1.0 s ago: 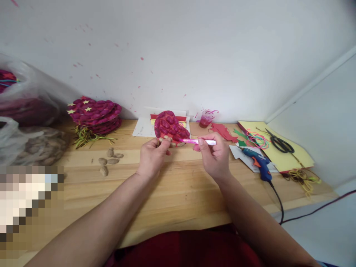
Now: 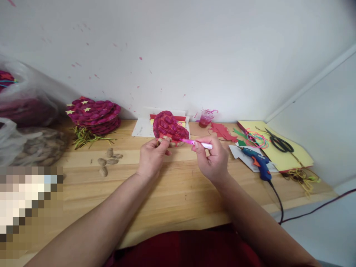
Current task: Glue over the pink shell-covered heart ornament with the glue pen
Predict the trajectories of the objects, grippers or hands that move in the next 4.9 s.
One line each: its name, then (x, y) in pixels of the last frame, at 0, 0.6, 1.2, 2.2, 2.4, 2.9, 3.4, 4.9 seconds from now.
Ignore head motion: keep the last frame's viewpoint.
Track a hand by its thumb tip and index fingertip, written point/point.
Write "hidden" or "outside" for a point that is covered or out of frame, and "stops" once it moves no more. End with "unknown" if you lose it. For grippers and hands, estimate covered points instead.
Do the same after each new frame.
pink shell-covered heart ornament: (169, 128) (169, 127) (169, 126) (166, 124) (165, 123) (167, 124) (167, 124) (169, 120)
pink and white glue pen: (197, 144) (197, 144) (197, 143) (200, 140) (203, 137) (218, 111) (214, 113) (193, 147)
right hand: (196, 144)/(196, 143) (197, 144)/(197, 142) (198, 143)/(198, 140) (203, 137)/(202, 139) (208, 133)/(207, 136) (218, 108)/(219, 112) (214, 109)/(215, 112) (193, 150)/(191, 147)

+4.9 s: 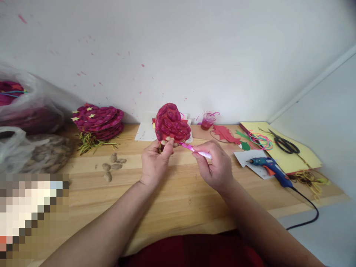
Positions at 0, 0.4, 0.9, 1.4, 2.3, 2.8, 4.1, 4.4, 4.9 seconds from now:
pink shell-covered heart ornament: (171, 125) (169, 126) (168, 128) (166, 129) (166, 130) (166, 131) stops
pink and white glue pen: (196, 151) (194, 152) (194, 152) (198, 149) (194, 151) (195, 151) (202, 144) (199, 147) (199, 147)
left hand: (174, 140)/(173, 149) (171, 138)/(170, 147) (170, 138)/(168, 145) (172, 136)/(167, 145) (168, 138)/(167, 142) stops
right hand: (196, 154)/(194, 151) (194, 155)/(191, 154) (195, 154)/(192, 152) (197, 152)/(195, 151) (195, 154)/(193, 151) (195, 154)/(193, 152) (201, 147)/(201, 143) (199, 149)/(199, 146) (200, 150)/(200, 146)

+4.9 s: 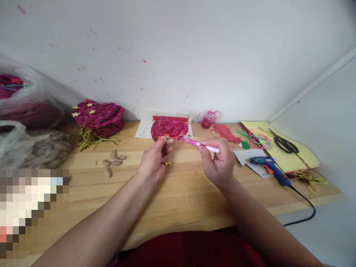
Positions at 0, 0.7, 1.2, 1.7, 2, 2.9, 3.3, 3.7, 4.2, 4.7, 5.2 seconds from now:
pink shell-covered heart ornament: (169, 131) (169, 131) (171, 132) (171, 130) (170, 130) (169, 125) (169, 124) (170, 122) (175, 122) (177, 122) (179, 123)
pink and white glue pen: (200, 145) (203, 143) (204, 142) (206, 139) (205, 140) (206, 139) (209, 138) (204, 142) stops
left hand: (166, 137)/(167, 138) (165, 138)/(166, 138) (167, 138)/(167, 139) (166, 138)/(168, 138) (166, 139)/(168, 139) (173, 134)/(169, 140) (173, 134)/(168, 142) (172, 137)/(173, 145) (175, 139)/(173, 150) stops
right hand: (201, 148)/(200, 144) (202, 147)/(202, 143) (208, 142)/(207, 140) (209, 140)/(208, 138) (208, 141)/(208, 139) (211, 137)/(210, 137) (211, 136)/(211, 137) (206, 142)/(205, 140) (202, 145)/(202, 143) stops

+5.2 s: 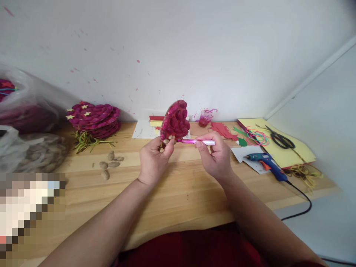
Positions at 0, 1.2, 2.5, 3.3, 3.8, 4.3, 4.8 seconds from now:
pink shell-covered heart ornament: (175, 122) (175, 123) (168, 123) (164, 124) (163, 125) (167, 127) (168, 127)
pink and white glue pen: (198, 142) (199, 141) (200, 140) (193, 186) (217, 150) (234, 125) (209, 111)
left hand: (173, 140)/(170, 148) (173, 141)/(172, 147) (169, 137)/(169, 146) (166, 135)/(165, 146) (167, 136)/(165, 146) (168, 137)/(166, 147) (170, 137)/(167, 149)
right hand: (199, 143)/(199, 140) (199, 143)/(198, 141) (200, 142)/(199, 140) (200, 198)/(199, 214) unknown

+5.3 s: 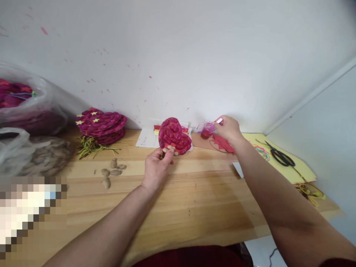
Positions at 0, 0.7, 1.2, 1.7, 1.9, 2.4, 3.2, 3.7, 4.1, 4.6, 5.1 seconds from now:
pink shell-covered heart ornament: (174, 137) (176, 135) (177, 134) (177, 135) (176, 135) (180, 134) (180, 134) (178, 135) (179, 135) (175, 136) (175, 136)
pink and white glue pen: (215, 124) (211, 156) (206, 158) (209, 156) (211, 155) (210, 155) (207, 159) (206, 158) (210, 157) (210, 153) (212, 154)
left hand: (174, 148)/(171, 159) (177, 148)/(175, 153) (178, 150)/(176, 156) (177, 149)/(176, 154) (177, 148)/(175, 154) (179, 151)/(177, 157) (179, 151)/(177, 159) (179, 150)/(177, 157) (180, 151)/(178, 158) (179, 148)/(172, 152) (178, 147)/(171, 151)
right hand: (214, 122)/(215, 123) (210, 157)/(210, 154) (206, 160)/(206, 157) (209, 157)/(210, 154) (211, 156)/(211, 153) (209, 157)/(209, 154) (206, 160)/(205, 159) (206, 161)/(206, 159) (208, 159)/(207, 157) (212, 154)/(211, 152) (213, 154)/(212, 152)

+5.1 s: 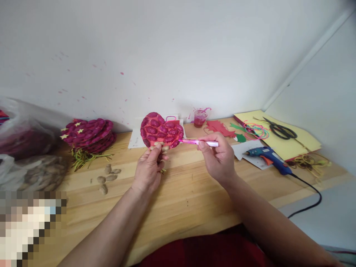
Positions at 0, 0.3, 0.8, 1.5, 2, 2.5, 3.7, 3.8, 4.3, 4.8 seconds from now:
pink and white glue pen: (200, 142) (198, 142) (199, 144) (198, 144) (197, 147) (197, 144) (199, 141) (206, 135) (205, 109) (205, 108)
left hand: (163, 142)/(160, 147) (161, 140)/(158, 146) (160, 141)/(157, 146) (159, 144)/(160, 147) (159, 143)/(158, 147) (161, 142)/(160, 146) (163, 143)/(160, 147) (164, 143)/(161, 150) (167, 145)/(165, 154) (166, 145)/(167, 153)
right hand: (201, 143)/(200, 140) (200, 143)/(200, 141) (199, 146)/(198, 142) (199, 146)/(199, 142) (198, 148)/(197, 145) (198, 148)/(197, 144) (203, 140)/(203, 139) (211, 130)/(211, 130) (203, 109)/(205, 110) (202, 108)/(205, 110)

